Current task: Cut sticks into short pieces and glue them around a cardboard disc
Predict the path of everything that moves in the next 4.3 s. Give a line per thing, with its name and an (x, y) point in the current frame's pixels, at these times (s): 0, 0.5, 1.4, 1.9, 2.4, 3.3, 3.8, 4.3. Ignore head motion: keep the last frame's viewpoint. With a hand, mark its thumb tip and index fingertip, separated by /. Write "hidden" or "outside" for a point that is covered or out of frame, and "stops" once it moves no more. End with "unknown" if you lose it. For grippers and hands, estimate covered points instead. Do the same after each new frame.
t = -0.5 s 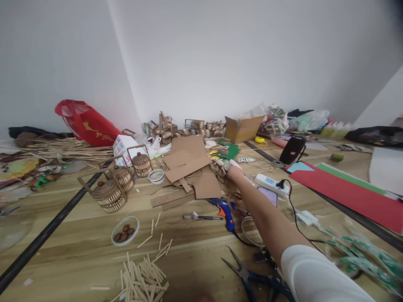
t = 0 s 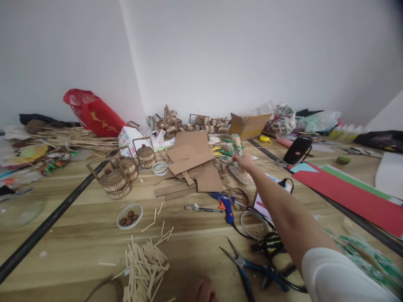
bundle of wrapped chopsticks: (237, 146) (258, 141) (224, 183) (210, 173) (162, 187) (157, 232) (158, 223) (158, 223)
right hand: (233, 153)/(235, 151) (237, 140)/(238, 137) (218, 184)/(216, 180) (226, 185)/(225, 181) stops

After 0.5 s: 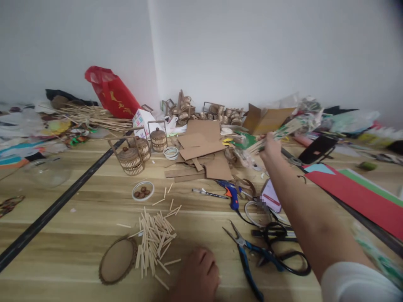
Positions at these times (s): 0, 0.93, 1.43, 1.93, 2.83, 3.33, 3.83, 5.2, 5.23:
bundle of wrapped chopsticks: (277, 134) (236, 172) (223, 161) (174, 169) (167, 207) (169, 201) stops
green-printed plastic chopstick wrapper: hidden hidden hidden (233, 165) (233, 162) (234, 162) hidden (168, 257) (167, 259)
left hand: (219, 280)/(215, 273) (249, 176)/(251, 180) (216, 146)/(213, 145) (179, 149)/(177, 147) (176, 183)/(174, 180) (191, 174)/(191, 177) (230, 163)/(227, 161) (137, 255)/(144, 262) (137, 257)/(143, 263)
right hand: (254, 132)/(255, 129) (228, 174)/(226, 169) (235, 176)/(234, 172) stops

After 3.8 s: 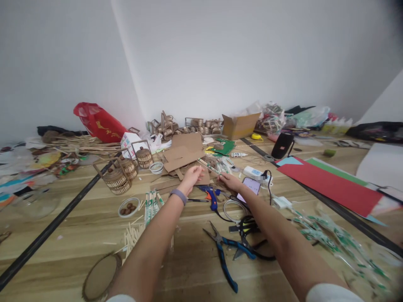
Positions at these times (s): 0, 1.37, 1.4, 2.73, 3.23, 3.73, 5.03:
green-printed plastic chopstick wrapper: hidden (131, 249) (131, 252) (166, 245) (175, 246) hidden hidden
wooden chopstick: hidden hidden hidden hidden (134, 235) (158, 255) (200, 232)
wooden chopstick: hidden hidden hidden hidden (133, 239) (157, 261) (173, 294)
left hand: (204, 168)/(203, 167) (102, 248)/(112, 258) (102, 250)/(112, 260) (170, 249)/(178, 258) (111, 228)/(115, 230) (136, 227)/(136, 232) (195, 267)/(198, 279)

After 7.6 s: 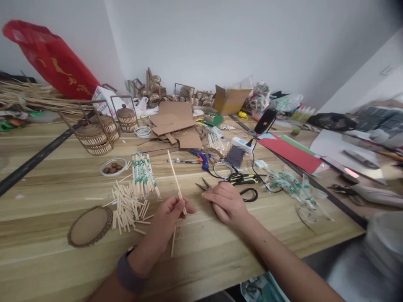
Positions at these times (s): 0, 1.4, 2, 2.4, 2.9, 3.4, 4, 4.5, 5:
wooden chopstick: (176, 181) (192, 183) (165, 172) (173, 175) (186, 183) (190, 189) (191, 188) (192, 186) (193, 182)
blue-handled needle-nose pliers: (208, 190) (187, 194) (193, 194) (194, 203) stops
left hand: (188, 198)/(189, 204) (202, 212)/(205, 229) (171, 187)/(173, 192) (177, 192)/(177, 200) (187, 202)/(185, 213) (188, 208)/(188, 219) (188, 208)/(191, 220) (185, 207)/(185, 222) (184, 204)/(187, 217)
right hand: (213, 199)/(200, 196) (188, 198)/(181, 211) (202, 214)/(193, 207) (204, 223)/(192, 215) (206, 228)/(196, 222) (206, 229)/(195, 222) (203, 229)/(196, 221) (203, 224)/(197, 221) (201, 223)/(193, 217)

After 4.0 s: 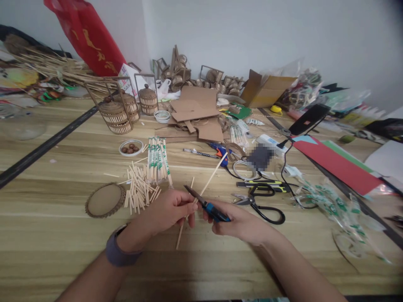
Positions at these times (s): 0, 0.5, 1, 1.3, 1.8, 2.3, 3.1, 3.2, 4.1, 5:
wooden chopstick: (207, 185) (208, 183) (210, 179) (210, 180) (210, 184) (212, 174) (230, 191) (231, 191) (220, 195) (202, 184)
blue-handled needle-nose pliers: (208, 207) (208, 207) (209, 204) (209, 205) (209, 205) (208, 202) (213, 200) (213, 200) (214, 213) (206, 204)
left hand: (202, 206)/(202, 218) (198, 204)/(195, 219) (198, 201)/(198, 214) (200, 199)/(198, 216) (199, 199)/(198, 214) (197, 193)/(195, 208) (194, 205)/(193, 209) (194, 204)/(193, 209) (215, 214)/(207, 229) (209, 204)/(210, 205)
right hand: (215, 232)/(207, 221) (215, 226)/(209, 221) (213, 224)/(205, 216) (215, 228)/(200, 211) (213, 227)/(201, 214) (210, 221)/(203, 211) (207, 201)/(210, 203) (208, 200)/(211, 202) (211, 219)/(197, 203) (198, 214)/(201, 187)

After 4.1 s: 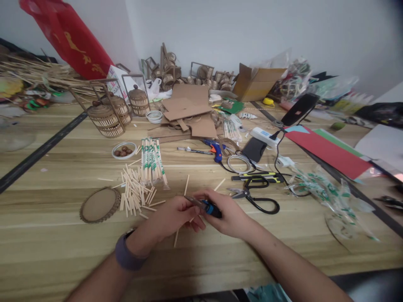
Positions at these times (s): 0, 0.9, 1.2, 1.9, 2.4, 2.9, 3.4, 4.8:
wooden chopstick: (214, 190) (195, 181) (185, 173) (198, 183) (201, 187) (202, 189) (204, 188) (207, 185)
blue-handled needle-nose pliers: (208, 208) (201, 200) (209, 198) (208, 203) stops
left hand: (209, 209)/(203, 224) (203, 200)/(205, 201) (192, 186)/(191, 193) (198, 197)/(197, 208) (201, 202)/(199, 213) (201, 204)/(197, 215) (199, 204)/(196, 216) (200, 199)/(198, 214)
right hand: (207, 214)/(192, 200) (194, 211)/(194, 184) (197, 209)/(197, 195) (203, 215)/(198, 210) (201, 216)/(195, 212) (204, 219)/(199, 214) (208, 216)/(203, 217) (205, 212)/(200, 211)

